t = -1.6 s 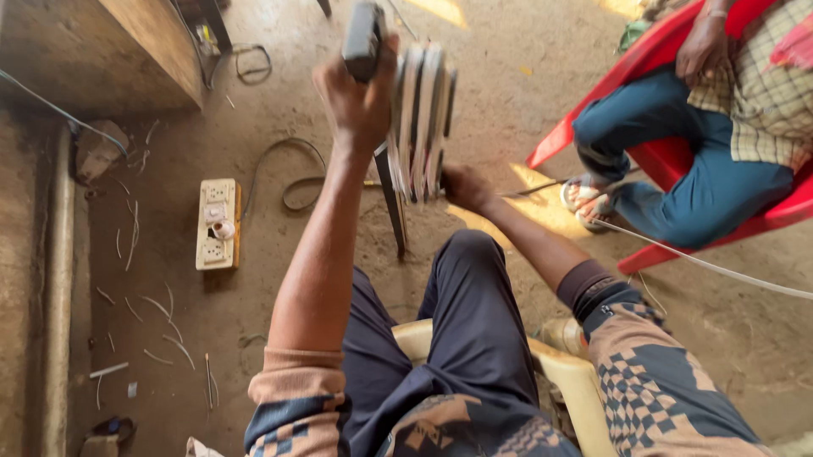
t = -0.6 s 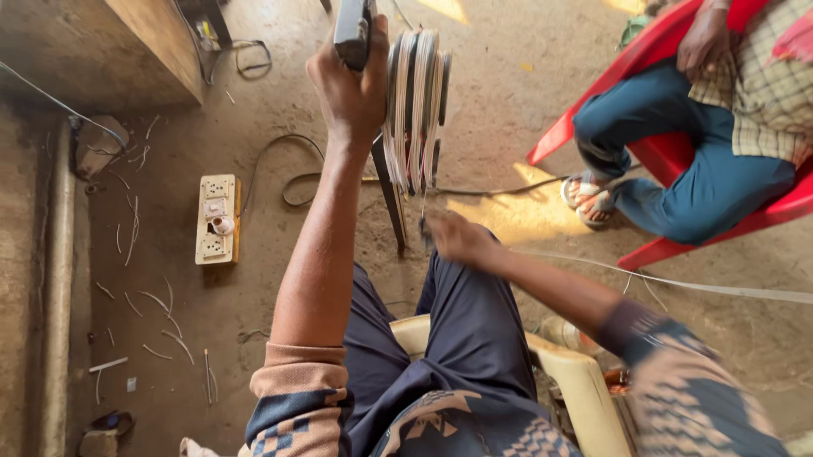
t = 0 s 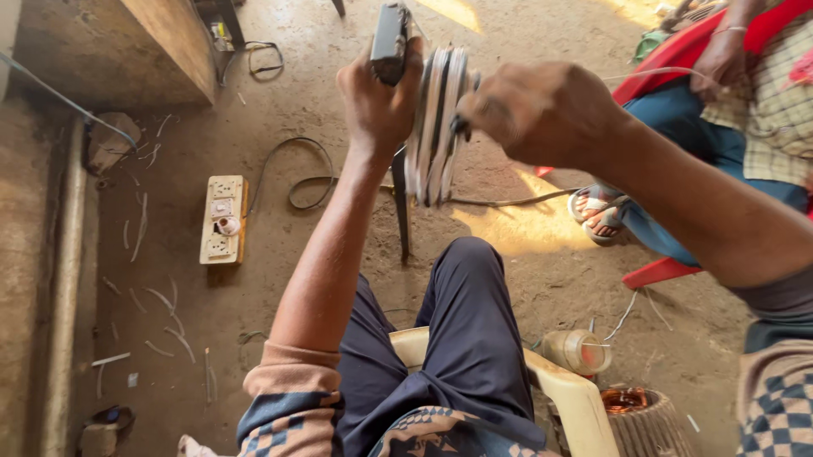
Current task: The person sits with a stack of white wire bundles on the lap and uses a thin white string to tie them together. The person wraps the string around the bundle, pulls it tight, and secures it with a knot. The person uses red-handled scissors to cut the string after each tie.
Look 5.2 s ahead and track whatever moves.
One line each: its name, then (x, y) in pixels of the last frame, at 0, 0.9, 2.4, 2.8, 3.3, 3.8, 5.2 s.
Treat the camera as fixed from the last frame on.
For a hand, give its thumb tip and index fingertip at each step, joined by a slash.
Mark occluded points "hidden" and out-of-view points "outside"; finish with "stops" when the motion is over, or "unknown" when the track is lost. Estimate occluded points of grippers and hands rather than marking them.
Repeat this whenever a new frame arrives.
metal winding frame with white wire coils: (434, 124) (416, 130) (435, 146) (427, 138) (442, 145) (439, 132) (446, 134)
small dark cloth: (461, 124) (438, 218) hidden (445, 210) (495, 57) (448, 205) (480, 203)
left hand: (412, 45)/(408, 74) (373, 57)/(378, 73) (409, 67)/(402, 93) (394, 60)/(394, 78) (416, 71)/(406, 99) (410, 63)/(406, 84) (419, 55)/(413, 80)
right hand: (476, 99)/(467, 96) (443, 222)/(434, 219) unknown

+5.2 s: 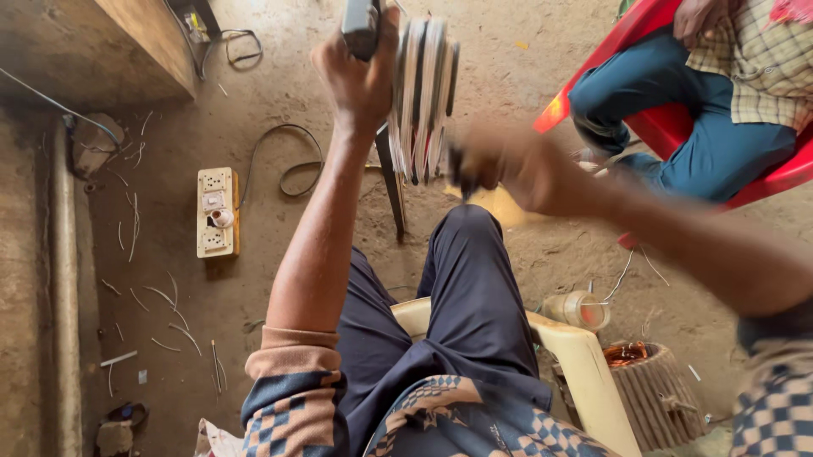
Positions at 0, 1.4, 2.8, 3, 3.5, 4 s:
small dark cloth: (459, 168) hidden hidden hidden (431, 230) hidden
left hand: (386, 21)/(384, 49) (403, 19)/(396, 45) (382, 35)/(378, 52) (380, 39)/(378, 56) (369, 36)/(363, 54) (395, 38)/(389, 53)

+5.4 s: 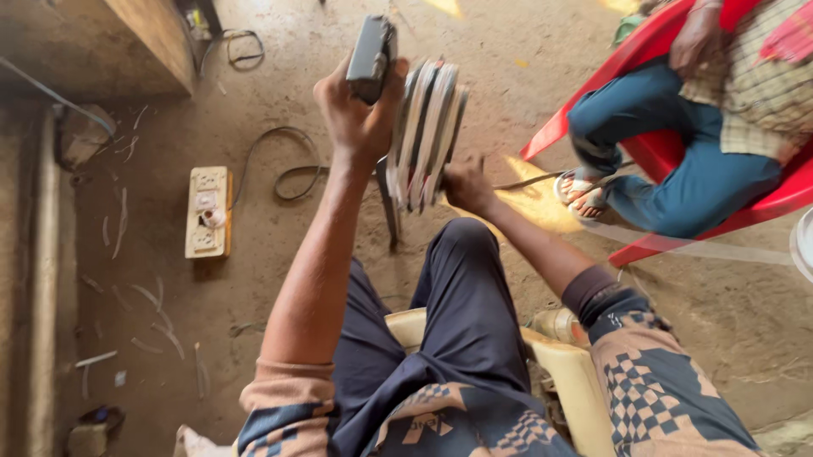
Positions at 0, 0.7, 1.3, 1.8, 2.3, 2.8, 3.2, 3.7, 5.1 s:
metal winding frame with white wire coils: (424, 135) (431, 132) (436, 122) (432, 127) (406, 133) (394, 147) (408, 144) (405, 158) hidden
small dark cloth: (446, 180) (489, 23) (443, 227) (498, 24) (431, 198) (440, 155) (451, 142) (431, 194) (414, 217)
left hand: (394, 71)/(389, 85) (410, 56)/(404, 66) (402, 46)/(398, 63) (406, 52)/(400, 70) (371, 64)/(374, 83) (357, 75)/(358, 102) (387, 75)/(337, 39) (469, 114)/(431, 91) unknown
right hand: (447, 175)/(450, 181) (516, 40)/(506, 43) (449, 230)/(448, 229) (488, 51)/(492, 59) (439, 199)/(427, 200) (456, 154)/(445, 142) (455, 144)/(453, 144) (435, 194)/(423, 186) (420, 209)/(405, 212)

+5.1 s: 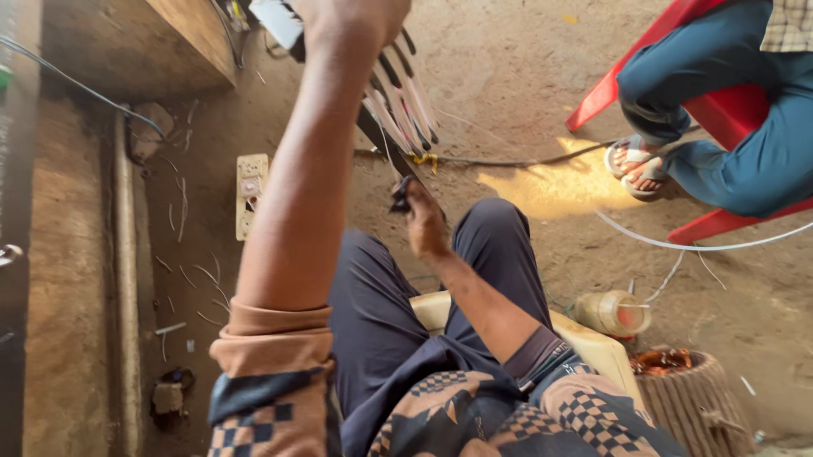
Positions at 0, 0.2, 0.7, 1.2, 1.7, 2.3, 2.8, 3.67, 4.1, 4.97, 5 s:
metal winding frame with white wire coils: hidden (376, 114) (326, 241) (326, 291) (325, 289) (357, 281) (355, 281) (354, 282) (354, 279) (379, 287) (380, 288)
small dark cloth: (401, 196) (408, 181) (380, 197) (393, 211) (430, 223) (467, 237) (469, 231) (468, 229) (464, 235) (463, 201) (463, 198)
right hand: (406, 187)/(392, 190) (408, 179)/(408, 190) (384, 193)/(355, 197) (394, 208)/(380, 217) (410, 225)/(392, 231) (443, 237)/(429, 239) (444, 234)/(430, 240) (442, 235)/(429, 238) (447, 231)/(430, 235) (430, 217)/(451, 222) (432, 216)/(452, 220)

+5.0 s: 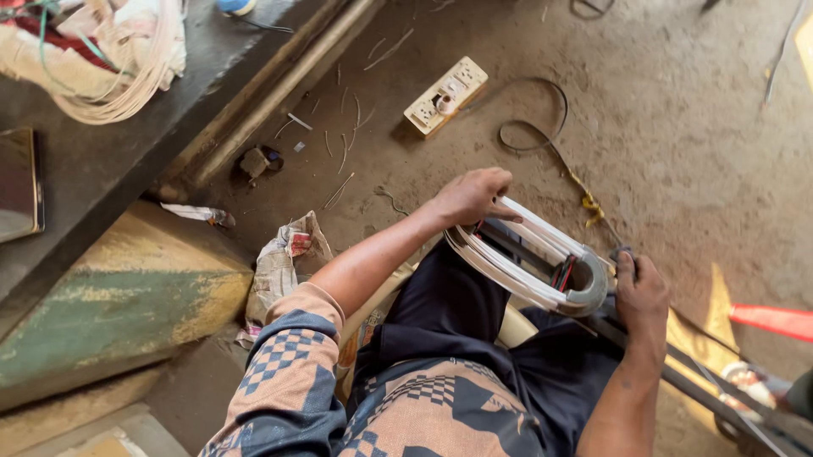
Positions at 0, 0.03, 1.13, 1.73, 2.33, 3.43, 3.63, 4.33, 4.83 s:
metal winding frame with white wire coils: (527, 256) (527, 258) (512, 219) (513, 204) (533, 228) (593, 246) (582, 241) (544, 232) (541, 224)
red-handled scissors: hidden hidden hidden hidden hidden outside outside (519, 361) (519, 361)
small dark cloth: (624, 258) (628, 256) hidden (503, 391) stops
left hand: (521, 217)/(500, 192) (520, 216)/(502, 192) (541, 215)/(543, 197) (536, 201)/(540, 181) (548, 227)/(559, 206) (624, 261)/(632, 226) (628, 250)/(634, 221) (604, 233)/(591, 213) (575, 219)/(562, 198)
right hand: (623, 252)/(627, 270) (626, 252)/(630, 270) (624, 310)/(638, 306) (635, 450)/(642, 442) outside outside outside (562, 404)/(573, 352) outside

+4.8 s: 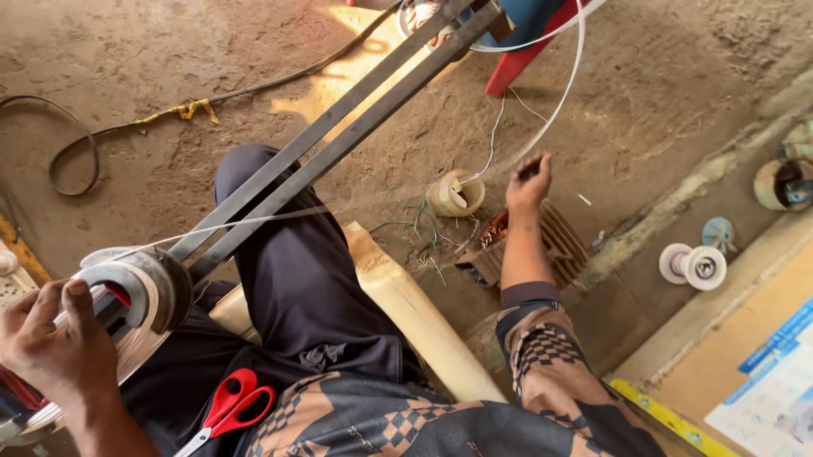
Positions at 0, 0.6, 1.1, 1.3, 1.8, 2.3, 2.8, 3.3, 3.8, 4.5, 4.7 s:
metal winding frame with white wire coils: (95, 330) (90, 344) (93, 333) (114, 375) (123, 411) (143, 334) (158, 336) (175, 320) (191, 299) (185, 312) (179, 327)
thin white string: (493, 137) (491, 150) (536, 152) (602, 124) (313, 356) (230, 356) (289, 328) (273, 326) (311, 277) (273, 266) (239, 285)
left hand: (86, 297)/(73, 289) (79, 314)/(63, 305) (99, 292)/(80, 292) (125, 314)/(102, 320) (138, 341)/(118, 342) (111, 294)/(117, 291) (149, 307)/(146, 280) (180, 295)/(184, 275) (158, 295)/(138, 276) (141, 315)/(141, 311) (150, 327)/(145, 320)
right hand: (546, 145)/(535, 150) (484, 157)/(482, 164) (591, 118)/(579, 124) (671, 74)/(659, 80) (355, 421)/(333, 399) (279, 348)/(256, 302) (205, 302)/(212, 282) (213, 267)/(216, 256) (239, 203)/(246, 197) (151, 248)/(166, 238) (143, 291)/(140, 282)

